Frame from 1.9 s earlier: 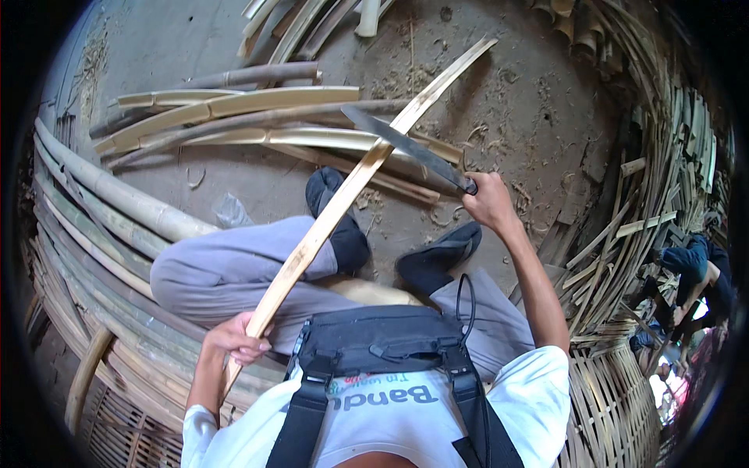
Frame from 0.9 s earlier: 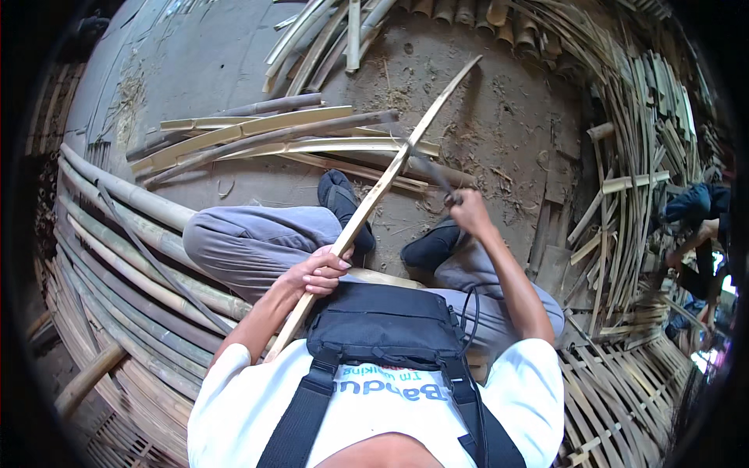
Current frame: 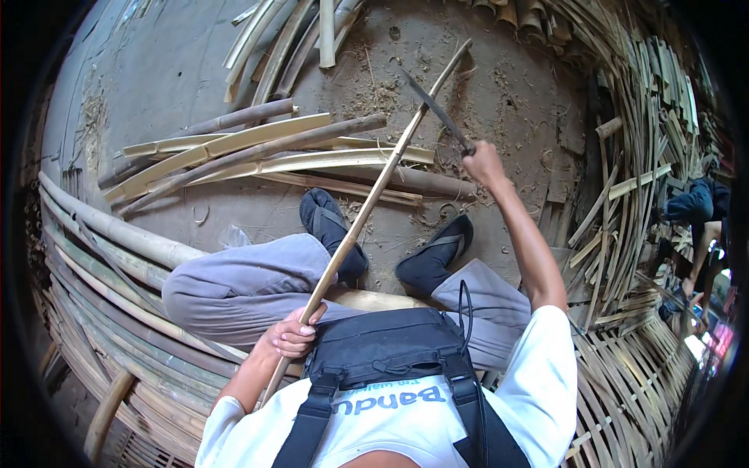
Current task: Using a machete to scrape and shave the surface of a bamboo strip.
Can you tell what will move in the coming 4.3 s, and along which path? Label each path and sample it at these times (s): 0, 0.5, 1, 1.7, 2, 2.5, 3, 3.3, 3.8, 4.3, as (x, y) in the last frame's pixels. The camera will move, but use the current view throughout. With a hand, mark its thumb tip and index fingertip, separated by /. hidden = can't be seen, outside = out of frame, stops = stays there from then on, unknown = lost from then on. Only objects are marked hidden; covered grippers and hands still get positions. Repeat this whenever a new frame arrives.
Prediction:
long split bamboo strip: (367, 211) (378, 197) (387, 185) (368, 192) (368, 197) (369, 183) (357, 181) (349, 192) (335, 199) (336, 235)
steel machete: (439, 112) (451, 84) (480, 83) (444, 148) (449, 125) (484, 95) (467, 101) (486, 105) (406, 170) (429, 155)
left hand: (304, 331)/(304, 321) (311, 342)/(310, 330) (309, 350)/(310, 336) (304, 327)/(308, 320) (296, 340)/(298, 317) (274, 337)/(279, 316) (275, 328)/(272, 322) (275, 325)/(274, 312) (326, 167)/(349, 189) (303, 247)/(336, 258)
right hand: (464, 163)/(464, 164) (473, 130)/(474, 133) (498, 116)/(502, 121) (471, 179)/(465, 170) (467, 160)/(465, 157) (494, 132)/(498, 137) (483, 136)/(486, 138) (488, 128)/(492, 134) (438, 222)/(451, 222) (457, 201)/(463, 199)

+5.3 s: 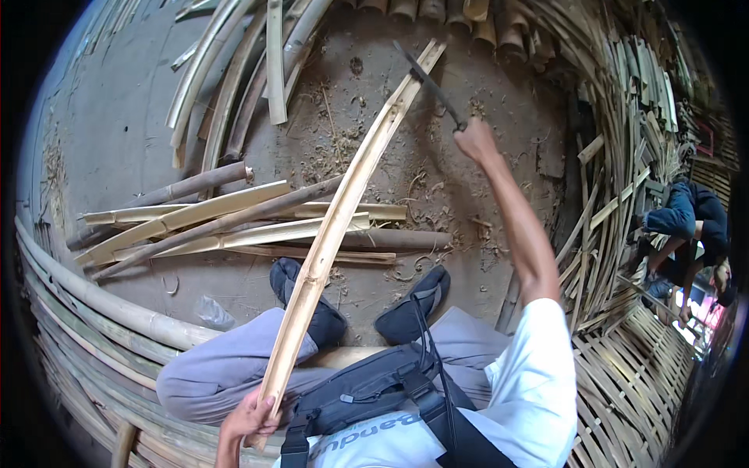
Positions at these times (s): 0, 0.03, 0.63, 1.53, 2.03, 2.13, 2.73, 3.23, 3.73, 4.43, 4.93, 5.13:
long split bamboo strip: (334, 228) (333, 229) (347, 207) hidden hidden (126, 106) (234, 357) (363, 345) (335, 373) (392, 402) (399, 391) (397, 383)
steel machete: (431, 88) (426, 86) (428, 111) hidden (431, 276) (426, 280) (488, 294) (535, 238) (476, 275) (353, 407) (341, 387) (367, 334)
left hand: (275, 402)/(282, 396) (275, 402)/(282, 399) (277, 396)/(278, 399) (362, 300)/(370, 292) (130, 315)/(155, 225) unknown

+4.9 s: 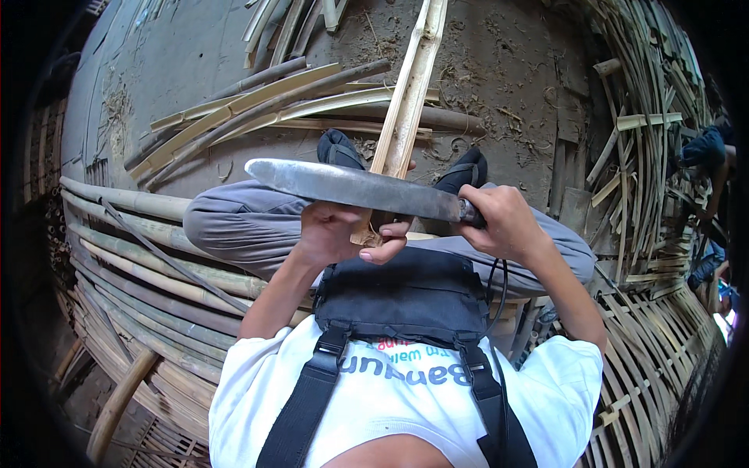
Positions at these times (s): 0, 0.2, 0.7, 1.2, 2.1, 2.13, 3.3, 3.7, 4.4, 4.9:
long split bamboo strip: (407, 103) (408, 109) (391, 116) (391, 118) (392, 120) (392, 120) (369, 97) (367, 107) (369, 111) (368, 114)
steel machete: (365, 191) (396, 144) (441, 219) (486, 204) (471, 204) (470, 203) (369, 185) (424, 215) (430, 193) (435, 172)
left hand: (346, 212)/(418, 173) (365, 232)/(415, 177) (341, 230)/(397, 162) (343, 225)/(406, 157) (346, 224)/(410, 158) (347, 224)/(410, 159) (344, 191)/(362, 194) (340, 208)/(371, 175) (339, 216)/(371, 185) (339, 217)/(370, 188)
right hand: (460, 225)/(465, 202) (471, 198)/(478, 184) (522, 237)/(532, 225) (555, 232)/(560, 220) (547, 229)/(553, 214) (545, 227)/(551, 211) (448, 211)/(449, 196) (499, 230)/(497, 217) (500, 217)/(494, 203) (504, 210)/(499, 198)

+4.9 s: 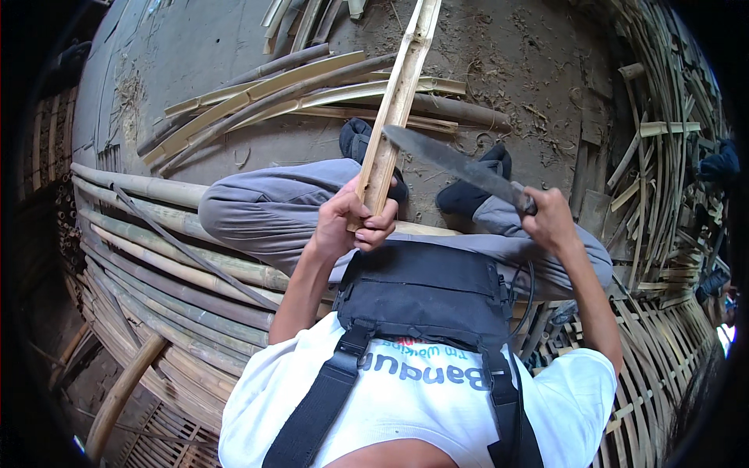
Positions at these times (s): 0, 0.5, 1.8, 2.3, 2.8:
long split bamboo strip: (398, 105) (410, 120) (374, 102) (373, 93) (335, 107)
steel machete: (461, 167) (465, 127) (399, 75) (394, 66) (352, 109)
left hand: (365, 213)/(397, 183) (381, 228)/(412, 199) (363, 196)/(371, 198) (359, 204)/(364, 207) (310, 233)/(316, 238)
right hand: (529, 211)/(525, 197) (509, 190)/(504, 181) (465, 114)/(465, 113) (458, 109)/(461, 106) (431, 127)/(432, 119)

